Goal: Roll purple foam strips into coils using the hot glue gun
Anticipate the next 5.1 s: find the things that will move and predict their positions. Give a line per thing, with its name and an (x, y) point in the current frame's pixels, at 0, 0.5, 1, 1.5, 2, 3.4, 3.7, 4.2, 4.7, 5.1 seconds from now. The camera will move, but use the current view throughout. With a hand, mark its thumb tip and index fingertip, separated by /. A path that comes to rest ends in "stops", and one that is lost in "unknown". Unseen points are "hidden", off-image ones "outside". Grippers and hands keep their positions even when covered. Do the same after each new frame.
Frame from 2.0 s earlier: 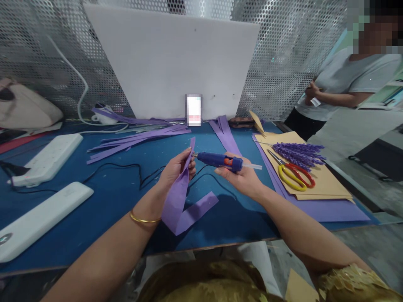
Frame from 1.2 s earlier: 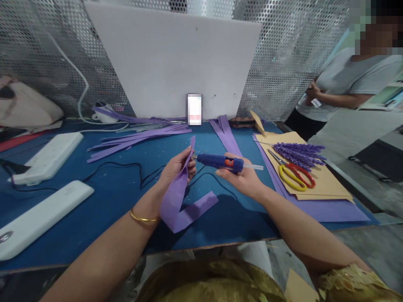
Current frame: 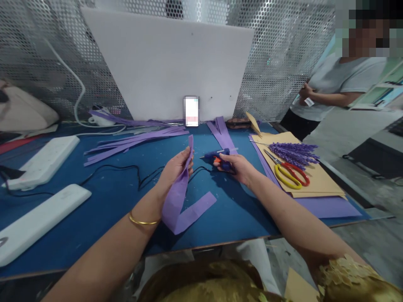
blue hot glue gun: (220, 160) (214, 154) stops
long purple foam strip: (176, 201) (219, 187) (208, 159) (209, 160) (209, 162) (208, 162) (208, 161) (209, 158) (211, 153) (212, 157)
left hand: (193, 145)/(193, 154) (196, 148)/(190, 151) (208, 156)/(203, 156) (213, 161)/(208, 159) (217, 165)/(213, 164) (215, 165)/(212, 166) (213, 163)/(211, 164) (208, 158)/(204, 160) (198, 152)/(194, 151) (202, 158)/(205, 159)
right hand: (218, 154)/(219, 158) (213, 170)/(203, 173) (214, 164)/(217, 162) (216, 161)/(217, 160) (217, 163)/(217, 159) (216, 161)/(217, 167) (216, 160)/(217, 166) (218, 158)/(219, 163) (221, 155)/(221, 158) (222, 154)/(220, 156)

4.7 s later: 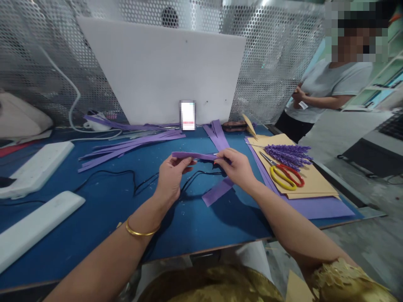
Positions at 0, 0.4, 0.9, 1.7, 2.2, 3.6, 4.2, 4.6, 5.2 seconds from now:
long purple foam strip: (207, 157) (207, 160) (207, 164) (206, 166) (208, 160) (208, 160) (210, 157) (209, 160) (207, 153)
left hand: (194, 156)/(189, 155) (198, 162)/(200, 163) (202, 165)/(204, 164) (203, 167)/(204, 167) (197, 163)/(199, 164) (197, 163)/(199, 166) (196, 161)/(198, 161) (198, 163)/(201, 165) (195, 157)/(192, 158)

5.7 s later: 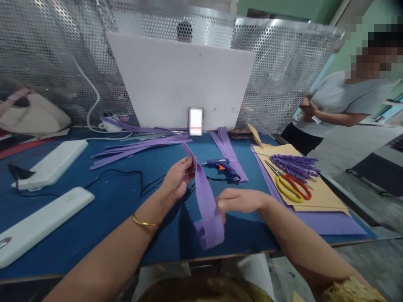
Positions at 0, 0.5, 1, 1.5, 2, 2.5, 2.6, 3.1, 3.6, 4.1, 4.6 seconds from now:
blue hot glue gun: (224, 166) (224, 166) (224, 166) (224, 166) (224, 166) (224, 166) (224, 166) (226, 158) (233, 155) (223, 164) (221, 165)
long purple foam strip: (207, 206) (225, 211) (225, 214) (224, 216) (223, 216) (216, 221) (215, 219) (204, 213) (191, 213) (185, 214) (177, 213)
left hand: (198, 158)/(195, 161) (211, 168)/(208, 173) (213, 179)/(211, 181) (209, 180)/(210, 184) (209, 179)/(209, 183) (211, 168)/(206, 173) (210, 167)/(204, 172) (207, 164)/(202, 167) (202, 162)/(199, 166) (196, 161)/(194, 164) (197, 161)/(195, 165)
right hand: (213, 198)/(219, 214) (214, 180)/(214, 183) (218, 178)/(215, 180) (217, 178)/(216, 181) (216, 177)/(216, 180) (213, 174)/(214, 180) (220, 166)/(222, 172) (227, 162)/(229, 164) (228, 159)/(226, 159) (220, 169)/(223, 169) (218, 171)/(222, 169)

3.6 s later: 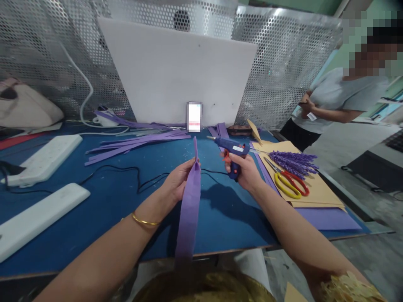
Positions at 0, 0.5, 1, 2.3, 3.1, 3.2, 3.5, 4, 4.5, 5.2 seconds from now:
blue hot glue gun: (233, 151) (224, 160) (222, 161) stops
long purple foam strip: (190, 210) (183, 210) (175, 209) (173, 210) (174, 210) (174, 210) (171, 214) stops
right hand: (227, 155)/(225, 156) (219, 165)/(222, 166) (217, 167)/(221, 165) (215, 172)/(219, 167) (215, 170)/(218, 166) (215, 169)/(218, 166) (215, 169)/(219, 166) (215, 172)/(218, 167) (217, 168)/(220, 163) (216, 171)/(219, 167)

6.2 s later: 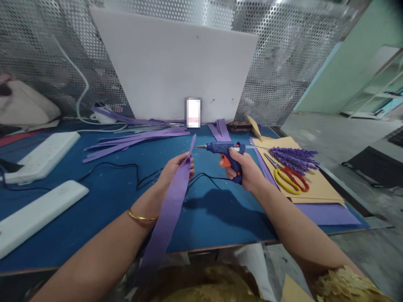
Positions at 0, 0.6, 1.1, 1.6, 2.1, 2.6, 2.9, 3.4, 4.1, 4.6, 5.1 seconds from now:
blue hot glue gun: (227, 153) (219, 157) (213, 157) stops
long purple foam strip: (171, 206) (186, 205) (216, 167) (213, 159) (211, 168) (211, 168) (211, 169) (211, 164) (211, 165) (212, 168) (211, 161)
left hand: (192, 153)/(188, 157) (199, 152)/(195, 157) (204, 156)/(199, 156) (207, 160)/(198, 148) (210, 167)/(208, 169) (212, 167)/(210, 168) (211, 167)/(211, 170) (207, 163)/(206, 165) (209, 165)/(209, 167) (210, 166)/(212, 170) (205, 161)/(206, 163)
right hand: (229, 148)/(222, 160) (218, 161)/(222, 157) (212, 172)/(209, 161) (218, 161)/(219, 163) (216, 164)/(215, 168) (215, 166)/(214, 169) (214, 166)/(214, 170) (218, 163)/(217, 167) (216, 164)/(216, 168) (214, 166)/(214, 169) (221, 159)/(221, 162)

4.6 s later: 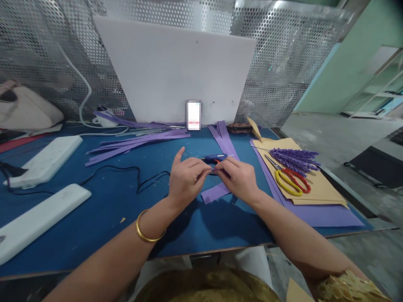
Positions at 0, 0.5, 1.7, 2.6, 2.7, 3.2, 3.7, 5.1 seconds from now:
blue hot glue gun: (214, 159) (214, 159) (214, 159) (233, 145) (229, 152) (234, 152) (230, 157) (216, 170)
long purple foam strip: (213, 170) (212, 163) (202, 195) (189, 205) (191, 206) (203, 210) (214, 212) (198, 207)
left hand: (211, 169)/(213, 172) (206, 163)/(207, 165) (193, 155)/(190, 157) (196, 156)/(193, 159) (197, 157)/(194, 159) (210, 165)/(206, 171) (217, 171)/(213, 176) (196, 155)/(193, 156)
right hand: (215, 168)/(215, 171) (222, 161)/(222, 164) (206, 205)/(206, 206) (229, 152)/(228, 152) (226, 154)/(225, 154) (220, 160)/(223, 158) (214, 166)/(219, 166) (208, 176)/(219, 179)

